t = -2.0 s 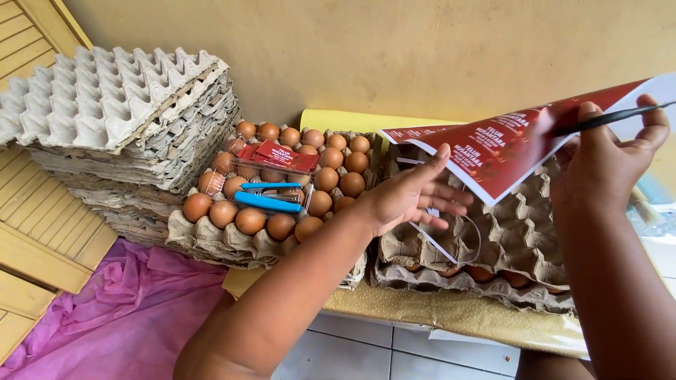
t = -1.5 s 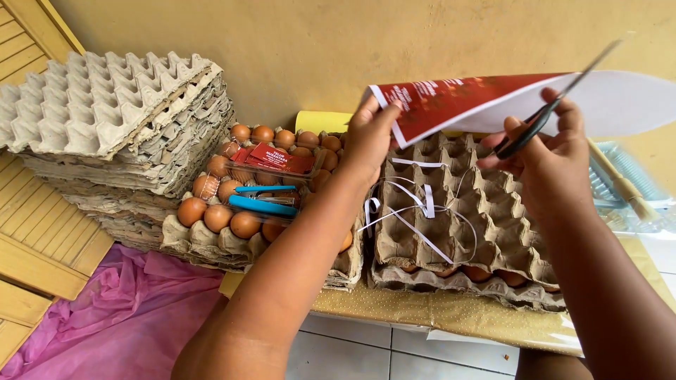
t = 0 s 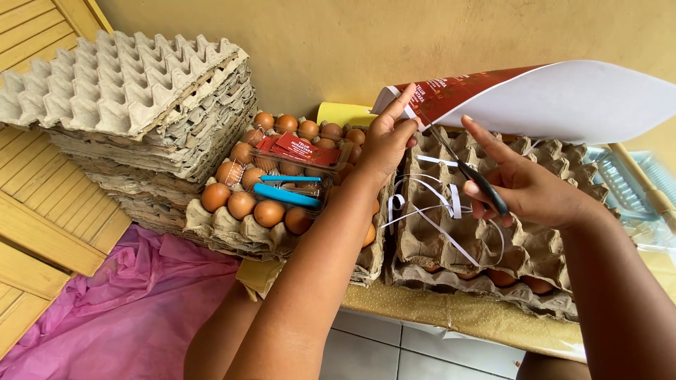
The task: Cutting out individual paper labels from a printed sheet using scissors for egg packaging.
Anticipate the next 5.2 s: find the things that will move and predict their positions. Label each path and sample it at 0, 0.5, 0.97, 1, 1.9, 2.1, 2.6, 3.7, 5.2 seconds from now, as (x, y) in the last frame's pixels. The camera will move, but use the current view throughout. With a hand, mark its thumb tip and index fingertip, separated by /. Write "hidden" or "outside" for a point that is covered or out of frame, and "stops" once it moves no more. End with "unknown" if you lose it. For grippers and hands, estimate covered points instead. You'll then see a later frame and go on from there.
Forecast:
red printed label sheet: (523, 95) (520, 95) (519, 94) (518, 94) (518, 102) (517, 103) (517, 107) (518, 109) (517, 116)
black-handled scissors: (465, 169) (459, 165) (455, 161) (454, 161) (453, 154) stops
left hand: (417, 121)/(413, 82) (422, 127)/(420, 81) (426, 129)/(421, 83) (426, 129)/(422, 83) (430, 130)/(426, 86) (431, 129)/(427, 87) (431, 130)/(429, 88) (435, 132)/(431, 91) (424, 123)/(400, 100)
right hand: (469, 192)/(463, 118) (452, 180)/(451, 115) (451, 177)/(449, 114) (451, 177)/(449, 114) (454, 176)/(449, 112) (453, 176)/(448, 113) (456, 175)/(448, 115) (455, 172)/(450, 116) (456, 178)/(452, 118)

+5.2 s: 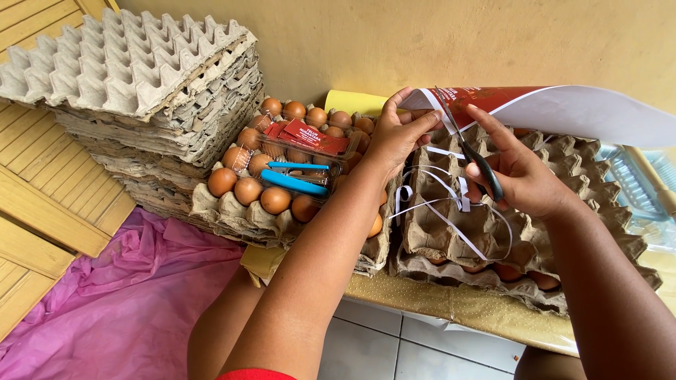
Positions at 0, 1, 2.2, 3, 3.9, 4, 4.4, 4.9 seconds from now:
left hand: (437, 113)/(412, 89) (436, 112)/(405, 88) (437, 114)/(411, 90) (443, 120)/(430, 93) stops

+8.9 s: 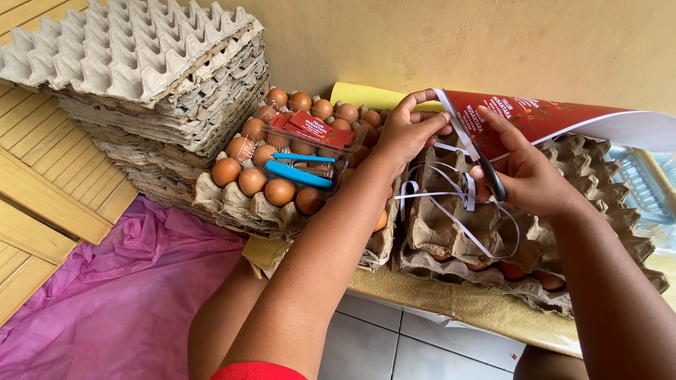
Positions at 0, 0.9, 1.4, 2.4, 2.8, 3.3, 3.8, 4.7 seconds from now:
black-handled scissors: (478, 153) (472, 147) (471, 142) stops
right hand: (474, 175)/(479, 109) (475, 165)/(466, 125) (468, 161)/(475, 103) (475, 166)/(480, 105) (474, 163)/(482, 102) (472, 167)/(486, 103) (468, 169)/(480, 105) (469, 164)/(478, 105)

